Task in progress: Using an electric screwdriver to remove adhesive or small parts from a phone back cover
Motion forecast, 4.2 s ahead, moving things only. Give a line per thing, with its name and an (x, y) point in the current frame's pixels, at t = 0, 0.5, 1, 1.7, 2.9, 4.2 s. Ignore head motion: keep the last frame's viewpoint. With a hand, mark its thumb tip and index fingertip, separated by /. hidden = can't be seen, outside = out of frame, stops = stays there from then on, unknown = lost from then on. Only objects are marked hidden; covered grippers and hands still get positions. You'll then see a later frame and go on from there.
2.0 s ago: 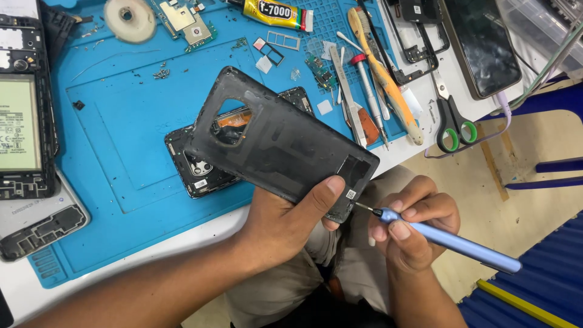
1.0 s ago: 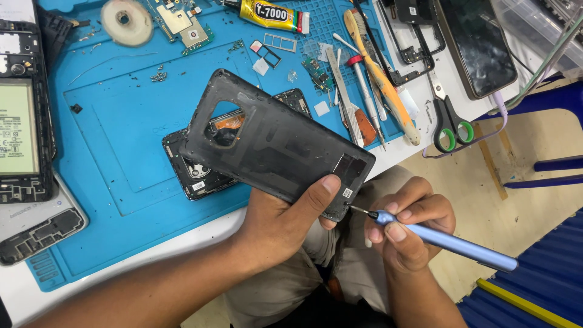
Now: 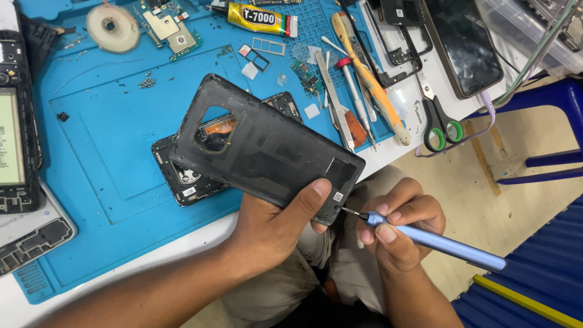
left hand: (323, 181)/(326, 205) (325, 181)/(328, 203) (323, 181)/(329, 186) (322, 179)/(326, 195) (324, 180)/(330, 179) (323, 180)/(330, 179)

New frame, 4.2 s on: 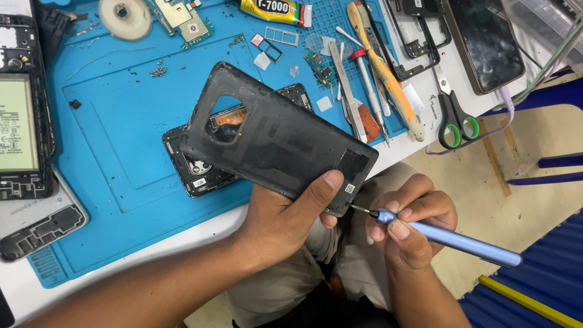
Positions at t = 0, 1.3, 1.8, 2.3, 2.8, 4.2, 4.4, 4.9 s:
blue pen-style electric screwdriver: (445, 237) (441, 237) (443, 239) (441, 237) (433, 239) (436, 239) (437, 239) (431, 241)
left hand: (336, 174)/(343, 174) (336, 174)/(338, 179) (338, 176)/(343, 177) (338, 176)/(341, 172) (336, 173)/(337, 175) (338, 176)/(335, 191) (338, 176)/(336, 198) (337, 173)/(331, 203)
right hand: (395, 224)/(403, 219) (390, 227)/(399, 220) (394, 225)/(402, 220) (393, 221)/(403, 216) (383, 230)/(390, 224) (386, 227)/(393, 221) (388, 226)/(396, 220) (382, 230)/(390, 226)

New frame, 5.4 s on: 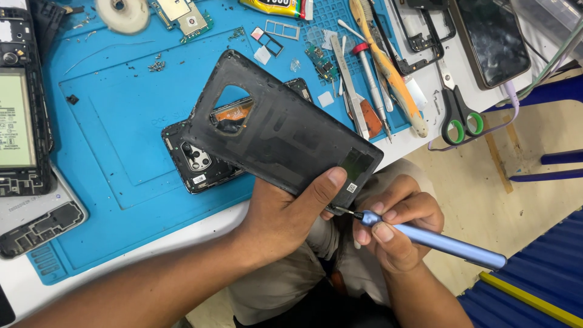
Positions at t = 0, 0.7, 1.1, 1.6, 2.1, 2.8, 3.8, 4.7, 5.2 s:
blue pen-style electric screwdriver: (429, 239) (430, 239) (430, 238) (442, 237) (441, 237) (437, 239) (428, 240) (425, 241) (423, 237)
left hand: (338, 170)/(334, 192) (337, 170)/(331, 187) (337, 167)/(331, 198) (337, 170)/(333, 196) (338, 171)/(333, 192) (337, 169)/(332, 191) (335, 169)/(333, 180) (338, 170)/(330, 201) (340, 171)/(332, 202)

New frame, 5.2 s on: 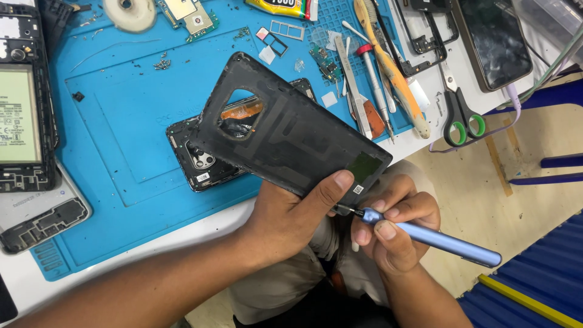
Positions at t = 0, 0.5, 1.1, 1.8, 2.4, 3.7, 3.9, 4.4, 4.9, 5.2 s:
blue pen-style electric screwdriver: (426, 237) (428, 235) (423, 225) (418, 205) (427, 231) (421, 233) (418, 234) (418, 233) (415, 231) (414, 231)
left hand: (344, 171)/(335, 201) (341, 169)/(335, 198) (340, 169)/(334, 195) (340, 172)/(346, 177) (340, 170)/(340, 176) (342, 173)/(340, 179) (342, 173)/(343, 179) (342, 173)/(344, 173) (341, 171)/(340, 177) (322, 160)/(341, 144)
right hand: (384, 223)/(390, 219) (387, 222)/(393, 219) (385, 219)/(391, 212) (395, 211)/(396, 202) (382, 219)/(388, 215) (376, 222)/(383, 216) (375, 222)/(381, 216) stops

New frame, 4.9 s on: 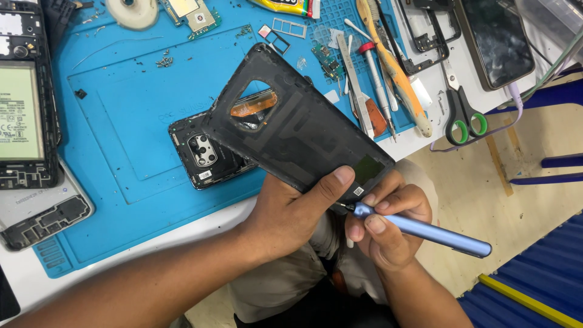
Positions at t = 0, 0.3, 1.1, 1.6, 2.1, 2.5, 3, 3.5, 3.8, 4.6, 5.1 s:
left hand: (344, 169)/(343, 175) (325, 158)/(344, 142) (329, 160)/(351, 151) (330, 164)/(349, 156) (330, 165)/(351, 159) (331, 164)/(351, 158) (332, 164)/(351, 160) (331, 164)/(352, 163) (332, 166)/(353, 170) (331, 165)/(350, 164) (333, 164)/(351, 161)

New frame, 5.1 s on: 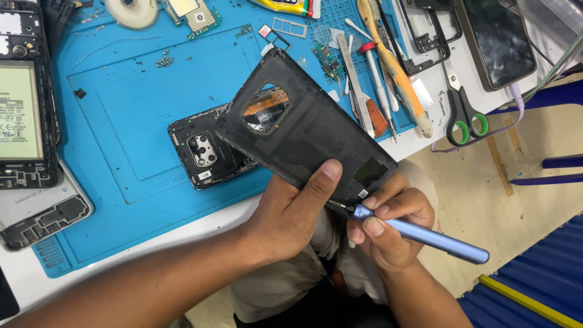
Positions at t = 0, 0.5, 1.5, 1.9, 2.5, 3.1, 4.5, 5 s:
black phone back cover: (306, 133) (303, 130) (304, 134) (301, 134) (309, 139) (369, 178) (378, 188) (382, 191)
blue pen-style electric screwdriver: (416, 232) (411, 233) (418, 229) (476, 205) (471, 191) (483, 192) (477, 246) (490, 254)
left hand: (332, 165)/(351, 162) (331, 163)/(350, 154) (328, 163)/(349, 153) (326, 163)/(347, 145) (340, 177)/(355, 167) (371, 215)/(352, 131) (368, 219)/(372, 223) (369, 230)/(376, 222)
right hand: (370, 222)/(380, 217) (363, 222)/(376, 217) (377, 225)/(386, 216) (501, 213)/(432, 205) (505, 177)/(459, 172) (526, 171)/(484, 166) (393, 240)/(397, 219) (391, 239)/(401, 228)

